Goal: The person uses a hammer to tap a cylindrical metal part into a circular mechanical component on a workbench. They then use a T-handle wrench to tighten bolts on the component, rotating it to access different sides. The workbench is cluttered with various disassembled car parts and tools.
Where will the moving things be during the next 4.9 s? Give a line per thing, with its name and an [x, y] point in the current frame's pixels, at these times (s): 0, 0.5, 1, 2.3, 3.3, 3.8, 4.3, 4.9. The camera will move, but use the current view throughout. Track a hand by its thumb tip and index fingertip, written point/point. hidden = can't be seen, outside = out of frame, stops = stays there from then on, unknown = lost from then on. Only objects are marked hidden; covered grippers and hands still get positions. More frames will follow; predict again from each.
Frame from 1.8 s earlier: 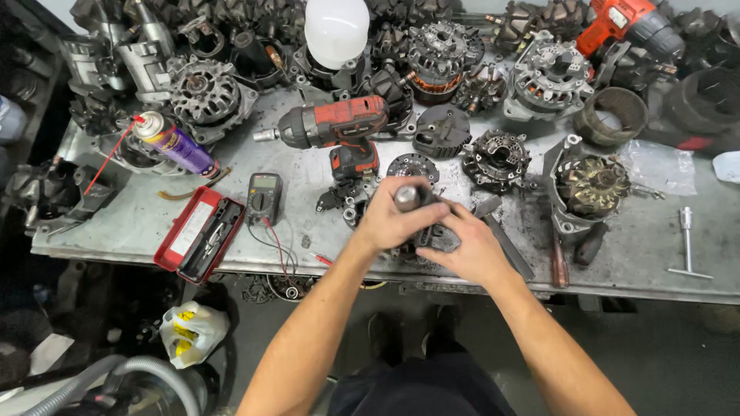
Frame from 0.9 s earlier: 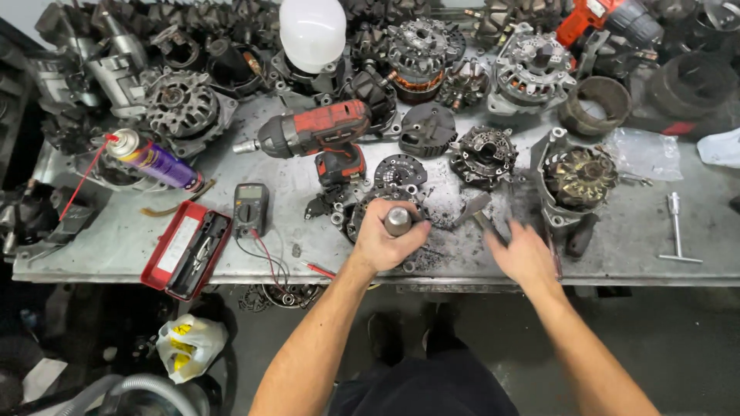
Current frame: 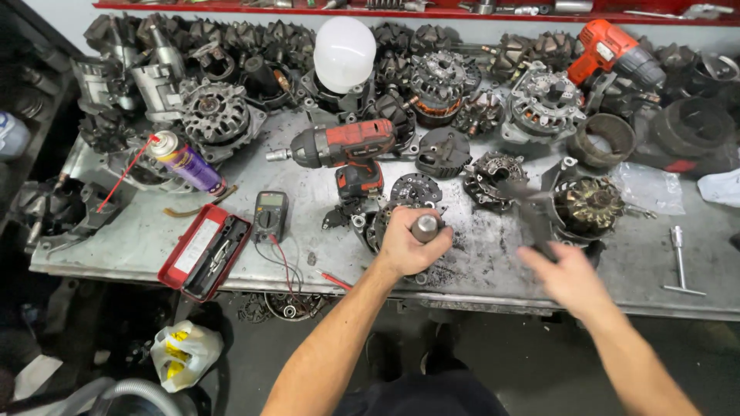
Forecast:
cylindrical steel impact driver: [424, 229] [439, 220] [437, 220] [442, 222] [437, 221] [424, 216] [415, 206] [400, 217]
hammer with dark handle: [535, 229] [552, 241] [553, 219] [516, 232] [526, 193] [570, 164] [508, 185] [471, 187]
left hand: [449, 232]/[433, 245] [463, 237]/[448, 241] [461, 223]/[439, 235] [464, 216]/[454, 223] [457, 226]/[439, 235] [442, 218]/[432, 225] [438, 209]/[435, 197] [445, 245]/[421, 202]
right hand: [525, 251]/[525, 263] [547, 268]/[548, 284] [563, 258]/[576, 293] [520, 270]/[551, 306] [544, 238]/[569, 278] [571, 218]/[591, 259] [519, 231]/[520, 252] [477, 224]/[477, 216]

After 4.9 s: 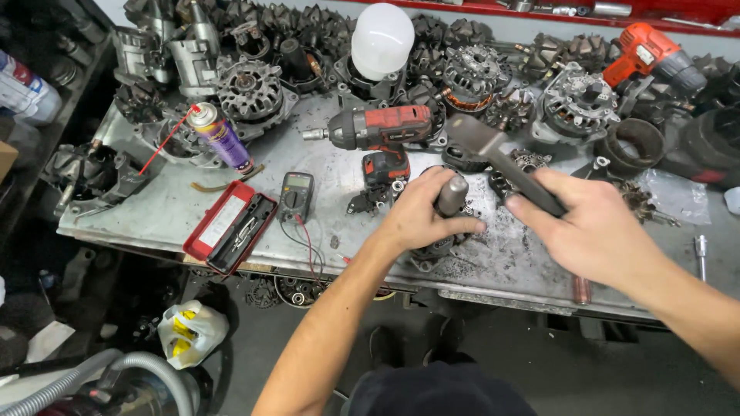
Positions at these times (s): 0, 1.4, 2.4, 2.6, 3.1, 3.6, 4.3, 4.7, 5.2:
cylindrical steel impact driver: [451, 196] [292, 237] [224, 240] [220, 245] [243, 244] stops
hammer with dark handle: [517, 176] [542, 255] [530, 293] [534, 290] [547, 268] stops
screwdriver with reddish-brown handle: [580, 285] [580, 285] [580, 285] [580, 285] [580, 285] [584, 275] [574, 272] [725, 282] [616, 192]
left hand: [482, 233]/[460, 190] [285, 233]/[299, 228] [213, 227]/[233, 235] [215, 213]/[213, 225] [324, 262]/[314, 270] [384, 273]/[376, 275] [449, 269]/[444, 260] [455, 253]/[451, 237] [466, 234]/[472, 222]
right hand: [520, 211]/[519, 205] [543, 278]/[542, 290] [525, 314]/[522, 325] [526, 311]/[522, 324] [522, 294]/[534, 299] [563, 308]/[583, 309] [535, 286]/[550, 289] [607, 274]/[644, 264] [503, 200]/[517, 169]

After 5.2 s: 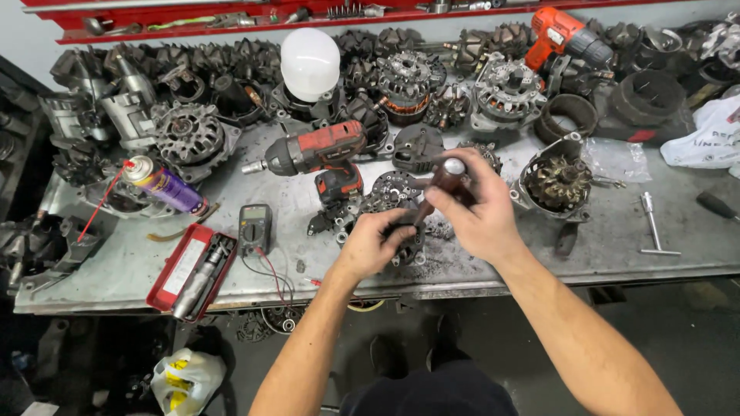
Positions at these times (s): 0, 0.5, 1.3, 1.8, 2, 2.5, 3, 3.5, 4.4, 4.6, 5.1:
screwdriver with reddish-brown handle: [438, 188] [422, 188] [414, 185] [410, 193] [419, 185] [437, 200] [425, 199] [423, 218] [395, 219] [392, 225] [399, 220]
left hand: [411, 233]/[415, 220] [414, 229]/[418, 218] [412, 229]/[415, 219] [425, 234]/[411, 216] [424, 228]/[420, 215] [424, 239]/[413, 231] [425, 242]/[405, 224] [415, 245]/[411, 235] [408, 242]/[400, 222] [408, 241]/[401, 232] [409, 236]/[406, 223]
right hand: [427, 196]/[434, 165] [413, 199]/[419, 168] [412, 205]/[405, 166] [422, 208]/[413, 157] [423, 191]/[414, 151] [405, 215]/[423, 161] [410, 198]/[392, 167] [416, 215]/[404, 192] [399, 216]/[390, 156] [399, 213]/[389, 186] [409, 200]/[405, 176]

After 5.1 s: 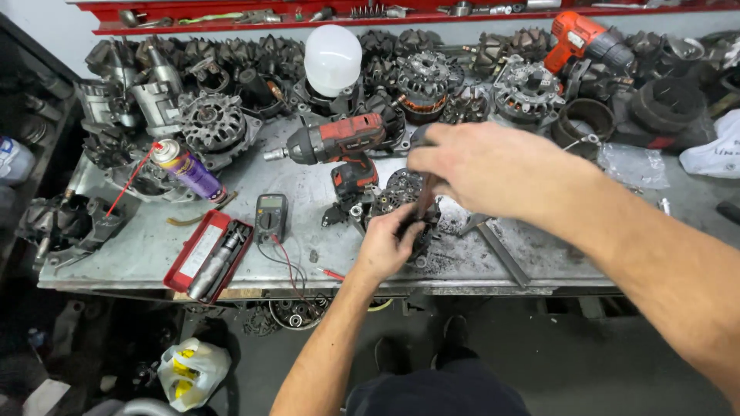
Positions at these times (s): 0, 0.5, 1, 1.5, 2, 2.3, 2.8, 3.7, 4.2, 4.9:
screwdriver with reddish-brown handle: [425, 195] [406, 176] [437, 185] [419, 183] [494, 191] [610, 244] [626, 267] [494, 209] [496, 276] [564, 340]
black voltage regulator: hidden hidden hidden hidden [423, 228] [423, 228] [423, 228] [423, 228] [423, 228] [410, 204]
left hand: [425, 228]/[423, 214] [419, 225]/[408, 208] [436, 237]/[418, 210] [444, 243]/[416, 221] [415, 252]/[411, 247] [403, 254]/[392, 247] [389, 248]/[382, 245] [397, 253]/[385, 241] [426, 183]/[411, 173] [422, 261]/[432, 201]
right hand: [431, 186]/[427, 164] [432, 172]/[436, 153] [410, 205]/[400, 168] [402, 184]/[401, 162] [515, 173]/[507, 160] [657, 236]/[663, 217] [664, 255]/[671, 242] [423, 250]/[397, 212] [474, 284]/[476, 245] [544, 334]/[537, 322]

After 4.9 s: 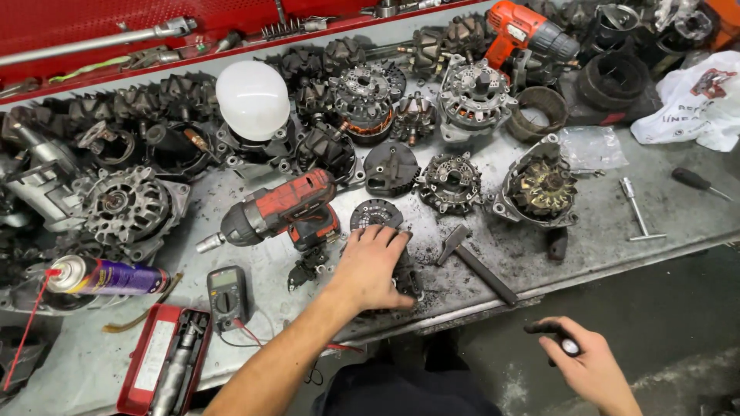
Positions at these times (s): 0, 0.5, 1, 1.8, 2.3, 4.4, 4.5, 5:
screwdriver with reddish-brown handle: [564, 347] [548, 361] [556, 357] [579, 358] [566, 301] [518, 253] stops
round dark alternator: [379, 277] [379, 277] [379, 277] [379, 277] [379, 277] [350, 272] [357, 271] [379, 273]
black voltage regulator: [383, 256] [369, 243] [304, 273] [271, 275] stops
small T-handle wrench: [587, 173] [587, 173] [587, 173] [587, 173] [587, 173] [607, 139] [650, 143] [566, 216]
left hand: [407, 302]/[403, 233] [359, 214]/[372, 211] [333, 298]/[315, 276] [297, 285]/[255, 274] [358, 326]/[344, 316] [354, 305]/[304, 271] [363, 304]/[305, 273] [383, 323]/[367, 235]
right hand: [544, 344]/[534, 331] [530, 358]/[525, 344] [534, 355]/[533, 339] [577, 343]/[589, 316] [584, 321]/[587, 303] [620, 151]/[622, 147] [645, 161]/[650, 150] [594, 227]/[573, 205]

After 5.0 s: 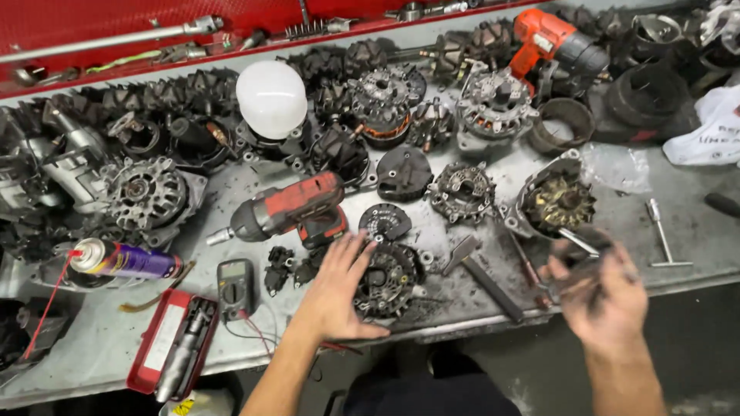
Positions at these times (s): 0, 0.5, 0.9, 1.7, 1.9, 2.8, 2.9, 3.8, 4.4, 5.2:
round dark alternator: [383, 281] [378, 283] [383, 281] [379, 276] [375, 281] [369, 293] stops
small T-handle wrench: [579, 244] [467, 305] [444, 295] [418, 257] [399, 291] [403, 291] [403, 291] [395, 281] [428, 294] [429, 277]
left hand: [383, 331]/[374, 242] [398, 324]/[378, 236] [408, 324]/[381, 246] [417, 324]/[379, 250] [395, 328]/[385, 251] [375, 330]/[390, 259] [389, 326]/[396, 270] [429, 299]/[416, 285] [445, 319]/[434, 288] [431, 288]/[425, 276]
right hand: [608, 258]/[589, 232] [456, 279]/[455, 260] [433, 270]/[423, 259] [386, 268]/[415, 275] [407, 319]/[418, 317] [395, 321]/[388, 274] [393, 314]/[421, 259] [439, 300]/[414, 278] [418, 303]/[417, 300] [426, 295]/[433, 252]

